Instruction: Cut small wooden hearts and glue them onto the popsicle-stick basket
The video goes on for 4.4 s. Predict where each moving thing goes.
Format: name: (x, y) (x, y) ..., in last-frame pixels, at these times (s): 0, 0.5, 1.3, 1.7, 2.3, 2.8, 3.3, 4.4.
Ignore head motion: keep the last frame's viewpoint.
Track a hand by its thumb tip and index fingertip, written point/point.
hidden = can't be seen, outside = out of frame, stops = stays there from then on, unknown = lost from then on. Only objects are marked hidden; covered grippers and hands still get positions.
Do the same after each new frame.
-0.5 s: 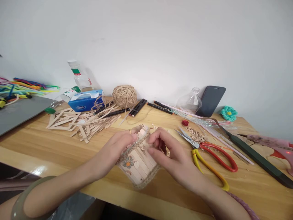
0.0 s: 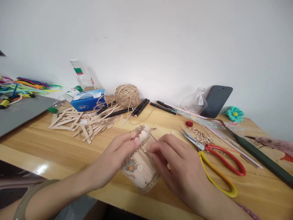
popsicle-stick basket with twine trim: (141, 161) (142, 156) (140, 161) (142, 162) (143, 164) (145, 165) (146, 165) (143, 141)
small wooden heart piece: (146, 150) (140, 145) hidden hidden hidden hidden hidden hidden
left hand: (142, 138)/(146, 143) (138, 134)/(143, 141) (139, 135)/(145, 145) (141, 137)/(139, 151) (146, 152)/(145, 154) (146, 155)/(147, 154) (148, 156)/(150, 155) (146, 133)/(142, 135)
right hand: (153, 150)/(150, 156) (174, 130)/(176, 135) (149, 147)/(149, 144) (148, 149)/(155, 146) (148, 153)/(161, 150) (151, 155)/(163, 150) (155, 160)/(164, 152) outside/(292, 147)

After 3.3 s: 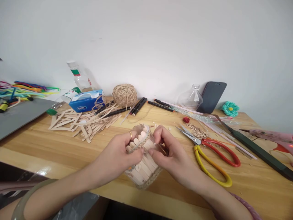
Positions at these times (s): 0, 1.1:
popsicle-stick basket with twine trim: (143, 159) (139, 137)
left hand: (145, 150)/(147, 149) (143, 129)/(139, 131)
right hand: (151, 153)/(159, 145) (284, 137)/(279, 136)

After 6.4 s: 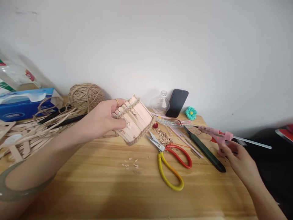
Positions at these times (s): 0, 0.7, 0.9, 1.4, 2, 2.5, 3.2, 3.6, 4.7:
popsicle-stick basket with twine trim: (134, 120) (121, 122) (119, 121) (119, 122) (125, 133) (124, 136) (124, 134) (122, 135) (122, 139)
pink hot glue gun: (219, 136) (210, 134) stops
small wooden heart piece: hidden hidden hidden (133, 148) (127, 125) (128, 126) (127, 126) (128, 126) (125, 130)
left hand: (130, 124)/(138, 108) (114, 125)/(128, 114) (112, 124)/(123, 116) (113, 125)/(123, 117) (118, 136)/(132, 124) (118, 138)/(133, 123) (118, 139)/(132, 124) (118, 139)/(132, 124) (125, 131)/(128, 126)
right hand: (221, 144)/(223, 144) (136, 156)/(131, 161) (134, 155)/(131, 159) (136, 149)/(135, 152) (134, 126)/(130, 128) (133, 125)/(129, 128) (135, 122)/(134, 120) (135, 126)/(133, 123) (132, 133)/(129, 122)

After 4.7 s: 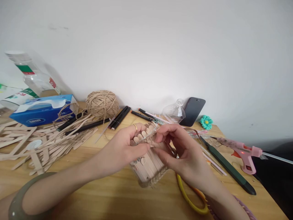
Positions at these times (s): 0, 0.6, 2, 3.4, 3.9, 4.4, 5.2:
popsicle-stick basket with twine trim: (148, 156) (148, 156) (148, 156) (148, 157) (144, 141) (135, 128) (135, 130)
small wooden heart piece: (152, 145) (152, 146) (152, 146) (151, 147) (142, 132) (134, 120) (136, 123)
left hand: (151, 145)/(155, 141) (153, 145)/(155, 141) (150, 147)/(153, 141) (152, 150)/(156, 137) (146, 134)/(144, 129) (134, 120)/(136, 117) (136, 121)/(137, 121)
right hand: (158, 148)/(159, 138) (158, 148)/(156, 134) (157, 147)/(155, 134) (160, 147)/(155, 151) (186, 135)/(198, 140) (178, 173)/(176, 177) (147, 181)/(147, 187)

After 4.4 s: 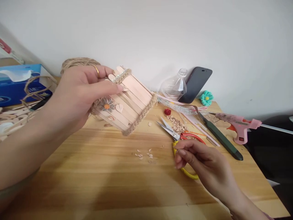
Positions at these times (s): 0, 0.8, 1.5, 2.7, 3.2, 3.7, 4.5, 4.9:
popsicle-stick basket with twine trim: (126, 101) (126, 104) (131, 116) (142, 130) (143, 131) (141, 126) (142, 129) (142, 129)
small wooden heart piece: (125, 90) (128, 93) (133, 102) hidden hidden hidden hidden hidden
small wooden heart piece: hidden hidden (173, 128) (157, 112) (155, 115) (152, 114) (148, 113) (146, 111)
left hand: (123, 89)/(126, 85) (127, 90)/(129, 92) (133, 104)/(138, 99) (141, 124)/(156, 104) (142, 125)/(159, 104) (139, 124)/(155, 105) (139, 124)/(156, 101) (140, 123)/(155, 99)
right hand: (178, 148)/(176, 152) (144, 157)/(145, 162) (174, 129)/(174, 128) (164, 112)/(159, 118) (162, 112)/(160, 123) (161, 113)/(156, 120) (157, 113)/(155, 123) (158, 116)/(148, 116)

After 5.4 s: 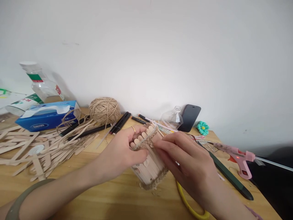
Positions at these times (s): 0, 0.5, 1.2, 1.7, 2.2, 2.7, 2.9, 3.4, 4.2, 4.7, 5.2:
popsicle-stick basket with twine trim: (148, 158) (146, 158) (145, 157) (145, 161) (144, 160) (152, 161) (152, 159) (146, 151) (176, 160) (182, 158) (200, 167)
pink hot glue gun: (239, 156) (239, 156) (239, 156) (239, 156) (239, 156) (239, 156) (239, 156) (239, 156) (240, 157) (268, 162) outside
small wooden heart piece: (152, 145) (150, 147) (148, 148) (149, 149) (149, 148) (149, 148) (153, 148) (161, 150) (173, 152) (179, 150) (198, 160)
left hand: (147, 153)/(158, 135) (152, 145)/(152, 139) (150, 146)/(148, 140) (149, 145)/(150, 140) (150, 146)/(147, 141) (151, 141)/(148, 141) (153, 144)/(150, 140) (149, 137)/(142, 132) (176, 174)/(169, 145) (182, 168)/(177, 147) (202, 190)/(198, 161)
right hand: (163, 148)/(154, 148) (160, 152)/(152, 150) (160, 157)/(149, 152) (156, 150)/(149, 151) (154, 149)/(148, 152) (181, 133)/(179, 137) (190, 129)/(183, 129) (228, 159)/(220, 155) (231, 163)/(238, 166) (254, 162)/(254, 165) outside/(261, 198)

